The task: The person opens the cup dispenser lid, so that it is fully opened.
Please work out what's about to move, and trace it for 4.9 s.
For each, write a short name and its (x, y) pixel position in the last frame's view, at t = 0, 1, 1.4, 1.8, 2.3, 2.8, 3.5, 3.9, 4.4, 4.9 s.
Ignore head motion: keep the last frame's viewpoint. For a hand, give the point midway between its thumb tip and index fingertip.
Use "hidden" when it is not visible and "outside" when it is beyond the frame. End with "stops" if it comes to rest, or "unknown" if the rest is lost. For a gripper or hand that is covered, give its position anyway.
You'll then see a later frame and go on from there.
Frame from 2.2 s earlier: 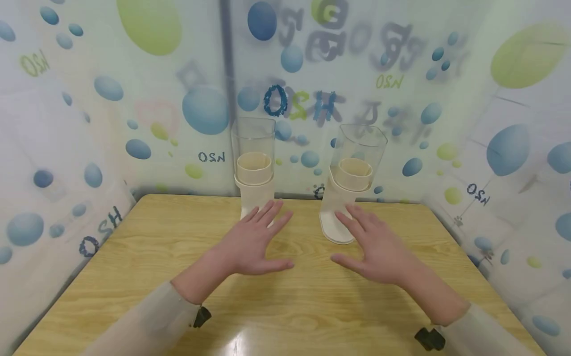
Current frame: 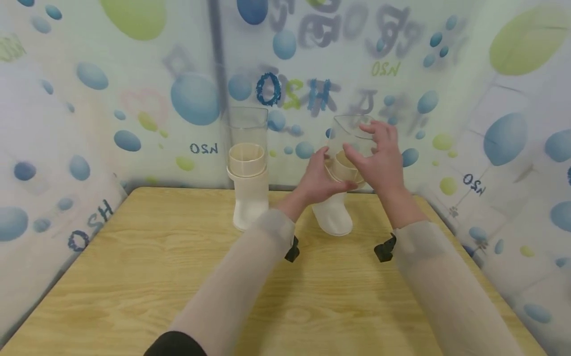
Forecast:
right hand: (348, 137) (353, 138) (352, 134) (352, 131) (349, 132) (349, 132) (348, 132) (353, 132) (354, 130) (359, 131)

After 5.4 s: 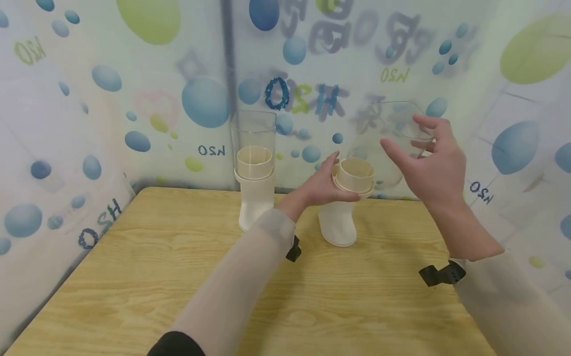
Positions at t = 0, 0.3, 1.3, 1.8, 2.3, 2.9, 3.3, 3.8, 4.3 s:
clear plastic dispenser lid: (394, 141) (408, 146) (419, 213) (411, 208) stops
left hand: (343, 172) (342, 175) (341, 173) (341, 172) (341, 170) (342, 169) (341, 170) (334, 174) (323, 213)
right hand: (395, 129) (416, 134) (421, 198) (410, 199) (406, 196) (405, 196) (405, 196) (413, 195) (399, 205)

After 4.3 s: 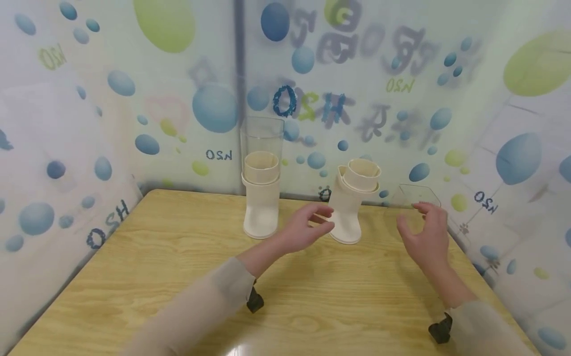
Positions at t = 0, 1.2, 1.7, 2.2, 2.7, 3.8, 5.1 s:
clear plastic dispenser lid: (263, 147) (263, 147) (263, 147) (265, 151) (269, 154) stops
cream cup dispenser base: (261, 195) (261, 195) (262, 195) (263, 198) (266, 201) (269, 205) (269, 207)
left hand: (328, 218) (235, 177) (247, 156) (256, 164) (257, 172) (263, 177) (262, 178)
right hand: (404, 212) (296, 158) (264, 136) (265, 142) (268, 146) (265, 147) (263, 145)

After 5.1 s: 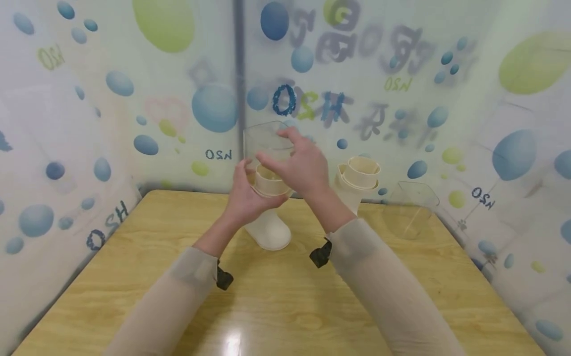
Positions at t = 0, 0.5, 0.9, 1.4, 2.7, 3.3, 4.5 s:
clear plastic dispenser lid: (269, 155) (272, 155) (269, 154) (274, 154) (320, 156) (344, 188) (420, 228)
right hand: (264, 144) (267, 142) (263, 144) (272, 145) (325, 149) (347, 186) (424, 227)

